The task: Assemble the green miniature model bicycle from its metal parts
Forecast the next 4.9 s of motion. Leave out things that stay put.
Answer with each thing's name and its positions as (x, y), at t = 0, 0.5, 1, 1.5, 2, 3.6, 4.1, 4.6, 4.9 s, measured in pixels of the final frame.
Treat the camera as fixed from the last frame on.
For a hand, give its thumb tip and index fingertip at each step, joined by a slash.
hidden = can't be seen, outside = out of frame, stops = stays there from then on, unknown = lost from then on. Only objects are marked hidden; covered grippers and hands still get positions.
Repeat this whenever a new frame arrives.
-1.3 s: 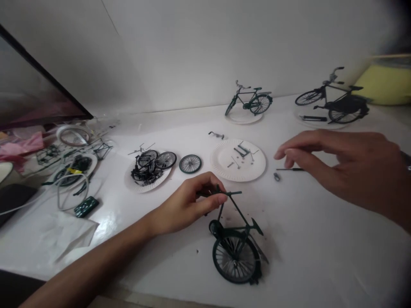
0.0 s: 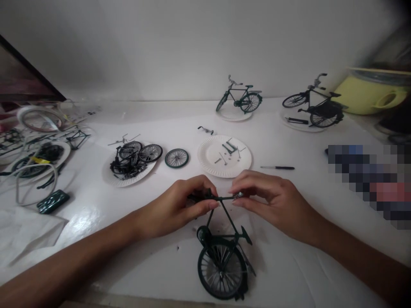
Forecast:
green model bicycle frame with rear wheel: (222, 246) (220, 248) (205, 259) (201, 261) (230, 235) (224, 229) stops
green front fork with mudguard: (200, 198) (202, 199) (199, 210) (201, 212) (208, 197) (198, 196) (199, 196) stops
small silver headlamp: (239, 195) (236, 200) (236, 214) (234, 225) (233, 185) (217, 182) stops
left hand: (219, 203)/(216, 200) (219, 205)/(217, 204) (217, 212)/(225, 203) (220, 216)/(230, 208) (218, 197)/(226, 181) (210, 192)/(217, 182) stops
right hand: (233, 201)/(230, 197) (234, 208)/(229, 199) (235, 222)/(230, 212) (236, 231)/(232, 225) (232, 193)/(231, 188) unknown

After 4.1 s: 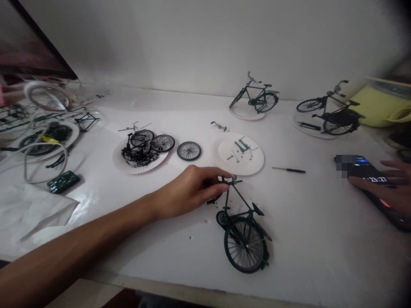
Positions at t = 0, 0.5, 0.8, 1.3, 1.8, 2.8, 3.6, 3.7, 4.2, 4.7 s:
green model bicycle frame with rear wheel: (242, 224) (240, 226) (242, 226) (240, 221) (238, 222) (244, 226) (223, 220) (222, 220) (220, 226) (219, 226)
green front fork with mudguard: (215, 190) (216, 190) (219, 189) (222, 186) (220, 190) (219, 194) (202, 192) stops
small silver headlamp: (234, 178) (234, 178) (236, 178) (239, 182) (238, 181) (239, 183) (223, 179) stops
left hand: (229, 188)/(234, 180) (228, 187)/(232, 178) (230, 186)/(233, 178) (225, 190)/(227, 175) (223, 187)/(222, 188) (220, 159)/(226, 164) (227, 167)/(227, 180) (226, 167)/(227, 180) (228, 172)/(228, 183) (227, 171)/(226, 183)

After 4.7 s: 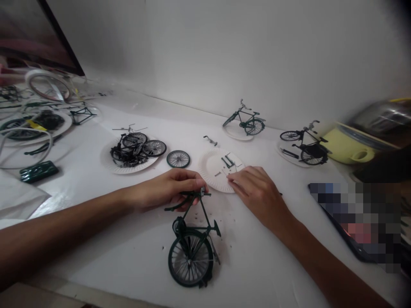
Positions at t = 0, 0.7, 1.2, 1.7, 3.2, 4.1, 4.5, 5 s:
green model bicycle frame with rear wheel: (193, 235) (188, 222) (184, 192) (210, 217) (231, 250) (238, 251) (239, 254) (233, 258)
green front fork with mudguard: (182, 200) (178, 191) (167, 166) (181, 195) (201, 236) (204, 240) (204, 240) (199, 235)
small silver headlamp: (203, 190) (197, 180) (184, 156) hidden hidden hidden hidden hidden
left hand: (209, 182)/(207, 193) (203, 172)/(202, 184) (186, 149)/(187, 160) (199, 177)/(200, 181) (209, 212)/(212, 211) (210, 217)/(213, 217) (211, 218)/(214, 219) (212, 215)/(214, 218)
right hand: (234, 181)/(228, 182) (242, 177)/(241, 173) (240, 178)/(241, 175) (237, 178)/(240, 178) (227, 222)/(220, 219) (220, 221)/(223, 217) (221, 226)/(224, 225) (219, 225)/(222, 227)

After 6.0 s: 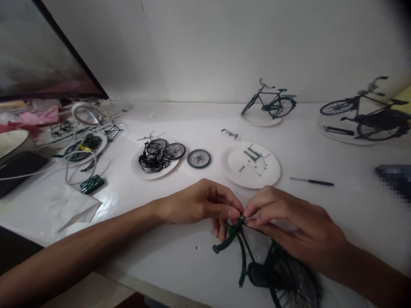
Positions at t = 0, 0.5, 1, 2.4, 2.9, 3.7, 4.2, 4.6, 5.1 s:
green model bicycle frame with rear wheel: (274, 267) (275, 266) (276, 266) (290, 209) (278, 192) (281, 191) (283, 193) (288, 194) (294, 199)
green front fork with mudguard: (231, 237) (231, 236) (230, 236) (266, 247) (256, 222) (256, 220) (254, 219) (259, 226) (265, 232)
small black-handled screwdriver: (313, 181) (313, 181) (313, 181) (383, 167) (294, 219) (294, 220) (286, 219) (282, 223) (272, 228)
left hand: (245, 215)/(246, 218) (243, 214)/(243, 215) (244, 215)/(243, 216) (251, 235)/(280, 232) (247, 207)/(247, 199) (248, 208)/(249, 202) (247, 211)/(252, 204) (250, 221)/(260, 214) (255, 229)/(269, 223)
right hand: (255, 226)/(257, 228) (257, 224)/(255, 226) (256, 221)/(256, 226) (378, 188)/(362, 174) (313, 230)/(299, 221) (312, 229)/(295, 221) (297, 223)/(288, 234) (287, 228)/(284, 246) (279, 237)/(272, 247)

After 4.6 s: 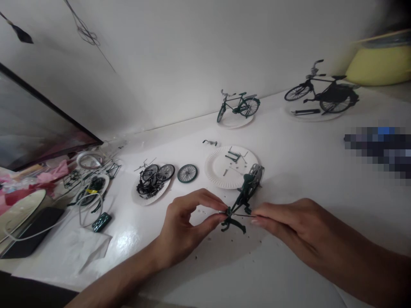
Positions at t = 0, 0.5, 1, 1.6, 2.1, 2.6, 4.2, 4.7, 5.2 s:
green model bicycle frame with rear wheel: (248, 189) (251, 192) (256, 201) (268, 212) (268, 210) (263, 208) (262, 201) (264, 201) (250, 199)
green front fork with mudguard: (230, 222) (233, 227) (233, 231) (239, 244) (242, 245) (235, 243) (236, 233) stops
small black-handled screwdriver: (249, 216) (246, 222) (248, 225) (252, 233) hidden hidden hidden (246, 222) (245, 222)
left hand: (225, 220)/(227, 212) (228, 227)/(232, 218) (229, 229)/(236, 221) (233, 240)/(243, 229) (238, 244)/(245, 236) (236, 239)/(244, 232) (232, 221)/(228, 210) (233, 225)/(231, 216) (230, 223)/(233, 213)
right hand: (253, 218)/(260, 235) (252, 229)/(253, 239) (256, 236)/(250, 244) (256, 245)/(265, 262) (258, 246)/(265, 263) (251, 235)/(261, 263) unknown

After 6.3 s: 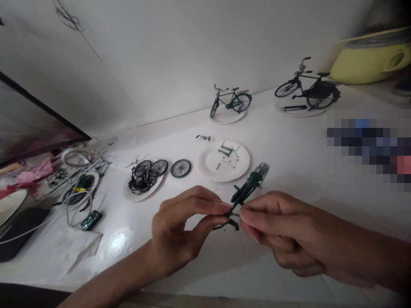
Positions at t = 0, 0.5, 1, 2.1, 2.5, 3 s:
green model bicycle frame with rear wheel: (248, 188) (257, 188) (256, 188) (267, 193) (253, 190) (257, 190)
left hand: (224, 221)/(233, 212) (227, 224)/(239, 216) (228, 224)/(242, 216) (226, 227)/(244, 227) (229, 225)/(240, 215) (231, 226)/(243, 215)
right hand: (239, 207)/(252, 235) (240, 209)/(258, 240) (242, 214)/(253, 240) (239, 218)/(262, 252) (241, 224)/(243, 241) (250, 229)/(258, 247)

